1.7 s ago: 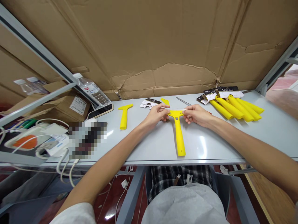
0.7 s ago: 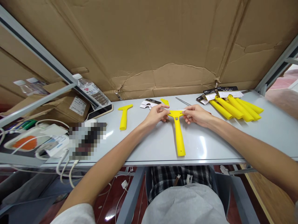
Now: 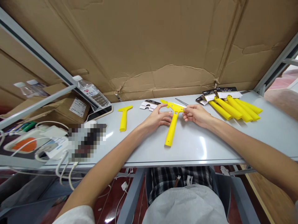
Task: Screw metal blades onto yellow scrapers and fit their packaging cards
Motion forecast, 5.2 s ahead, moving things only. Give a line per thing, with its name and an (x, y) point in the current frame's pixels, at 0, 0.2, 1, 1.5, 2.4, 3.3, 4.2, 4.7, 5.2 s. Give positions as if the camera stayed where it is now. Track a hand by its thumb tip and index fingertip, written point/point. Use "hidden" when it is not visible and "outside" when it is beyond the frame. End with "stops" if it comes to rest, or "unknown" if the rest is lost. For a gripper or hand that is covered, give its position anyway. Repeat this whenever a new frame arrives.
yellow scraper with metal blade: (173, 123) (171, 124) (167, 117) (165, 119) (160, 122) stops
small metal screw: hidden hidden hidden hidden (181, 111) (185, 103) (177, 113) (177, 112) (175, 108)
left hand: (173, 113)/(168, 105) (174, 121)/(168, 104) (170, 120)/(174, 109) unknown
right hand: (182, 111)/(183, 112) (181, 112)/(183, 112) (177, 117)/(180, 116) (179, 109)/(179, 113) (184, 112)/(180, 110) (185, 103)/(185, 105) (178, 113)/(178, 114) (179, 112)/(178, 114) (188, 102)/(189, 105)

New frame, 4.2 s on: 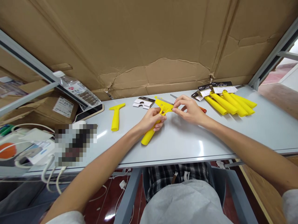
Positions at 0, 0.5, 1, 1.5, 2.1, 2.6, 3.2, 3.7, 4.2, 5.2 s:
red-handled screwdriver: (198, 108) (198, 108) (198, 108) (198, 108) (190, 105) (190, 103) (187, 65) (184, 68) (181, 71) (177, 74)
small metal screw: (172, 110) (172, 109) (170, 105) (168, 104) (168, 104) (167, 104) (164, 103) stops
left hand: (167, 119)/(162, 116) (167, 120)/(163, 116) (163, 114)/(159, 113) stops
right hand: (173, 110)/(173, 111) (174, 109)/(173, 111) (183, 98)/(184, 101) (191, 111)/(195, 113) (194, 111)/(194, 104) (195, 105)/(194, 102) (191, 56)/(194, 34) (189, 55)/(185, 34) (185, 61)/(182, 42) (178, 66)/(178, 51)

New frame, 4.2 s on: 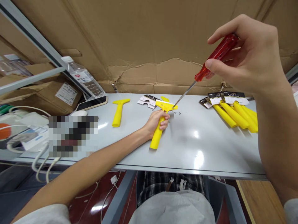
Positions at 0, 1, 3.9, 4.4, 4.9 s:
red-handled screwdriver: (200, 76) (197, 80) hidden hidden (196, 83)
right hand: (207, 66)/(208, 45) (199, 71)/(204, 54) unknown

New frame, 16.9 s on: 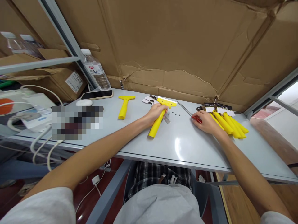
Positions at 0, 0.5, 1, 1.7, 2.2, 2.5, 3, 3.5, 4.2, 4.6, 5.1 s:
yellow scraper with metal blade: (159, 118) (160, 119) (160, 118) (161, 122) (161, 124) stops
red-handled screwdriver: (192, 116) (185, 114) stops
left hand: (168, 108)/(166, 110) (170, 110)/(169, 112) (165, 103)/(169, 107) (177, 112)/(173, 112) (173, 116)/(173, 115) stops
right hand: (194, 120)/(193, 118) (183, 116)/(179, 117) (182, 116)/(180, 118) (183, 116)/(181, 116) (179, 116)/(177, 116) (178, 117)/(176, 116) (178, 117)/(177, 117) (178, 117)/(178, 117) (181, 116)/(178, 115) (181, 118)/(175, 116) (181, 118)/(176, 117)

